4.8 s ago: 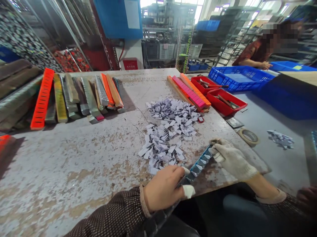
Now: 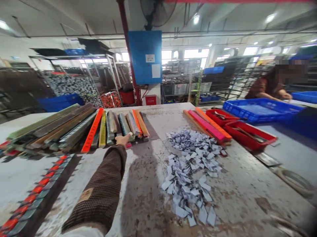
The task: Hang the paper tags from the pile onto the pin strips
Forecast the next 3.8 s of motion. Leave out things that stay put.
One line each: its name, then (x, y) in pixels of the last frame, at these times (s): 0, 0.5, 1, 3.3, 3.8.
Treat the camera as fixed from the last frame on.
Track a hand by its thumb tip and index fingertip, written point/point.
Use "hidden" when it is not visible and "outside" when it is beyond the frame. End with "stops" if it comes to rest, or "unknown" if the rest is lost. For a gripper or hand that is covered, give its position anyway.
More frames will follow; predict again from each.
teal pin strip: (126, 131) (134, 131) (230, 223) (245, 225) (239, 226)

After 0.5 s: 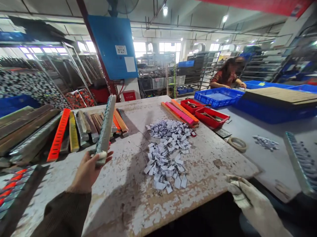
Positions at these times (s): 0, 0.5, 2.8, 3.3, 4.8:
teal pin strip: (106, 127) (192, 182) (198, 178) (197, 181) (202, 172)
white paper tag: hidden hidden (196, 228) (188, 214) (182, 208)
left hand: (105, 154)/(102, 149) outside/(161, 209) (199, 236)/outside outside/(169, 217) (163, 193)/(165, 191)
right hand: (231, 187)/(228, 181) (217, 188)/(216, 176) unknown

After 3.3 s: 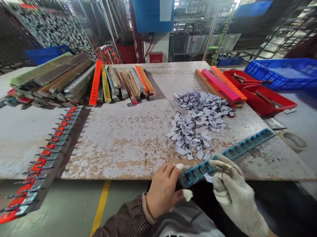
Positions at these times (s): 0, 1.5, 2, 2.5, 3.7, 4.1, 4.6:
teal pin strip: (229, 156) (238, 150) (242, 148) (242, 148) (231, 147) (228, 145) (228, 146)
white paper tag: (209, 178) (202, 172) hidden hidden hidden hidden hidden
white paper tag: hidden hidden (212, 169) (228, 194) (209, 168) (210, 168) (209, 165)
left hand: (192, 191)/(185, 174) (183, 155)/(185, 154) (216, 175)/(207, 174) (237, 208)/(207, 205) (176, 162)/(176, 157) (202, 184)/(198, 169) (198, 176)/(201, 175)
right hand: (214, 181)/(210, 180) (218, 165)/(221, 165) (226, 165)/(220, 161) unknown

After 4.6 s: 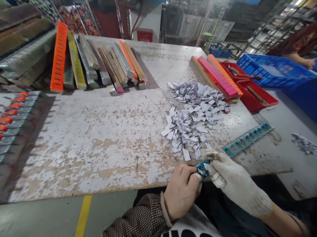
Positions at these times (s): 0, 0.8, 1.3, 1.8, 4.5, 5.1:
teal pin strip: (232, 149) (232, 150) (230, 147) (231, 151) (251, 155) (244, 154)
white paper tag: hidden hidden hidden hidden (242, 209) (221, 167)
left hand: (197, 182)/(201, 181) (198, 180)/(199, 182) (198, 180)/(199, 180) (198, 181)/(199, 182) (259, 230)/(219, 225) (206, 189)/(199, 173)
right hand: (211, 167)/(212, 174) (214, 162)/(211, 167) (210, 164)/(206, 164) (208, 164)/(207, 166) (249, 205)/(240, 191) (227, 166)/(227, 170)

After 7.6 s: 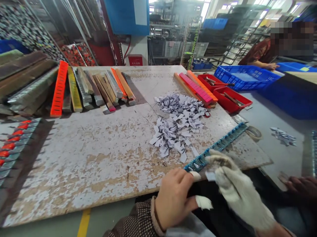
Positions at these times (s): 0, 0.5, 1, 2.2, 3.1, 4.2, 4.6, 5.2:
teal pin strip: (216, 149) (212, 148) (211, 153) (216, 155) (212, 155) (214, 157) (214, 157) (213, 154)
white paper tag: hidden (200, 161) (198, 167) hidden hidden hidden hidden hidden
white paper tag: hidden hidden hidden (209, 198) (199, 168) hidden hidden hidden
white paper tag: hidden hidden hidden hidden hidden (230, 226) (212, 211) (209, 159)
left hand: (204, 195)/(194, 189) (187, 189)/(185, 177) (177, 149)/(179, 150) (214, 205)/(192, 211) (178, 146)/(178, 144) outside (222, 220)/(200, 224) (185, 159)/(182, 154)

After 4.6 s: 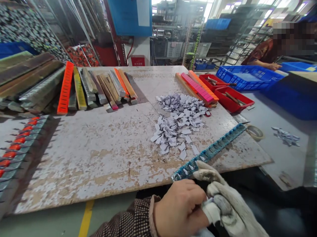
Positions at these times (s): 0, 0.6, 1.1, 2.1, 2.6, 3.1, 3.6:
white paper tag: (208, 201) (208, 155) hidden hidden hidden hidden hidden
white paper tag: hidden hidden (183, 150) (202, 167) (203, 176) (205, 186) (213, 158)
left hand: (218, 210)/(196, 213) (185, 156)/(182, 151) (178, 155)/(182, 151) unknown

